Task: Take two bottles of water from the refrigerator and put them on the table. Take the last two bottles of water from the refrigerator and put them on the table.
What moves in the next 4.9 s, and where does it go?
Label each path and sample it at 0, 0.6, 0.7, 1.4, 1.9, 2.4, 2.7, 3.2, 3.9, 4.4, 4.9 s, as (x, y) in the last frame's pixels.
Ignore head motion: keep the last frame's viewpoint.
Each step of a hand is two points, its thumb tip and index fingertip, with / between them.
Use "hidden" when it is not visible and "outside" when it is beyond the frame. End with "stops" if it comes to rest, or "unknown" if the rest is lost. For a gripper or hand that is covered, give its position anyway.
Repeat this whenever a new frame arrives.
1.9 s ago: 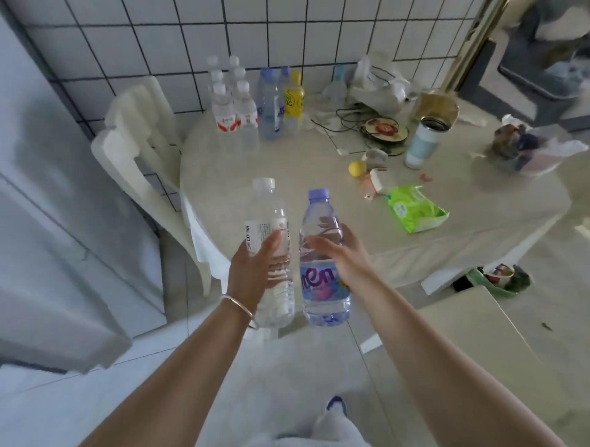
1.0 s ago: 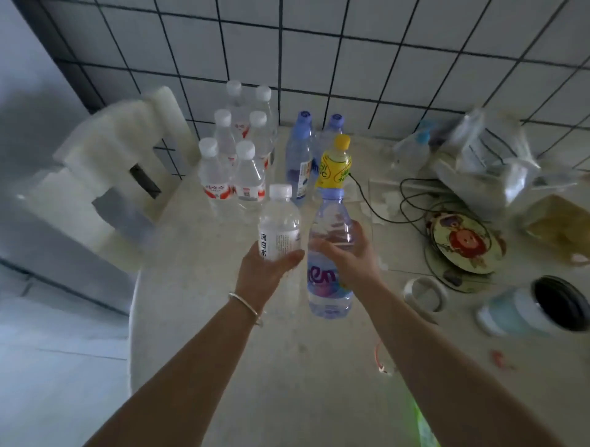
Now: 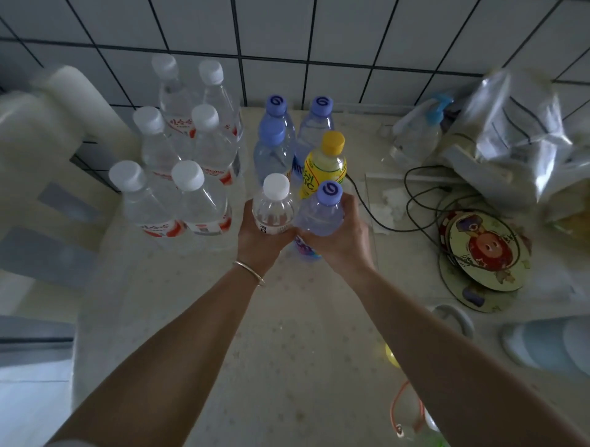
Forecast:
left hand: (302, 231)/(270, 205) (278, 258)/(247, 234) (273, 277)/(246, 250) outside unknown
right hand: (298, 234)/(326, 202) (313, 260)/(348, 234) (316, 274)/(346, 247) outside unknown

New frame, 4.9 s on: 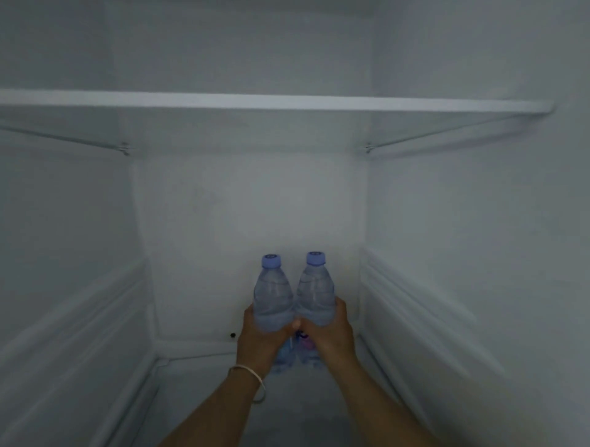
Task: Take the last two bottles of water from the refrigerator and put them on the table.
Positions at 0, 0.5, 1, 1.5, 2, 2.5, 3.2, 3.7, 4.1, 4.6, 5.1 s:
blue-capped water bottle with blue label: (274, 312) (258, 329) hidden hidden hidden hidden hidden hidden hidden outside outside
blue-capped water bottle with purple label: (315, 309) (313, 321) hidden hidden hidden hidden hidden hidden hidden outside outside
left hand: (306, 317)/(280, 305) (279, 331)/(271, 316) unknown
right hand: (297, 314)/(304, 316) (285, 320)/(319, 304) unknown

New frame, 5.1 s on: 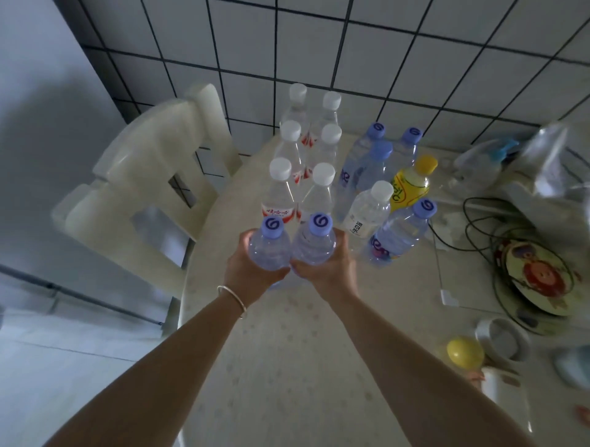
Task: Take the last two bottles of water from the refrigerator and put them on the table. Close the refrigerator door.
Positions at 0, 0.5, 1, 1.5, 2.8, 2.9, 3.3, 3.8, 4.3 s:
blue-capped water bottle with blue label: (269, 251) (265, 256) (267, 265) (267, 265) hidden hidden hidden hidden hidden
left hand: (293, 263)/(270, 249) (289, 271)/(273, 251) (247, 309)/(210, 280) unknown
right hand: (290, 264)/(321, 234) (286, 273)/(310, 252) (289, 302)/(329, 243) unknown

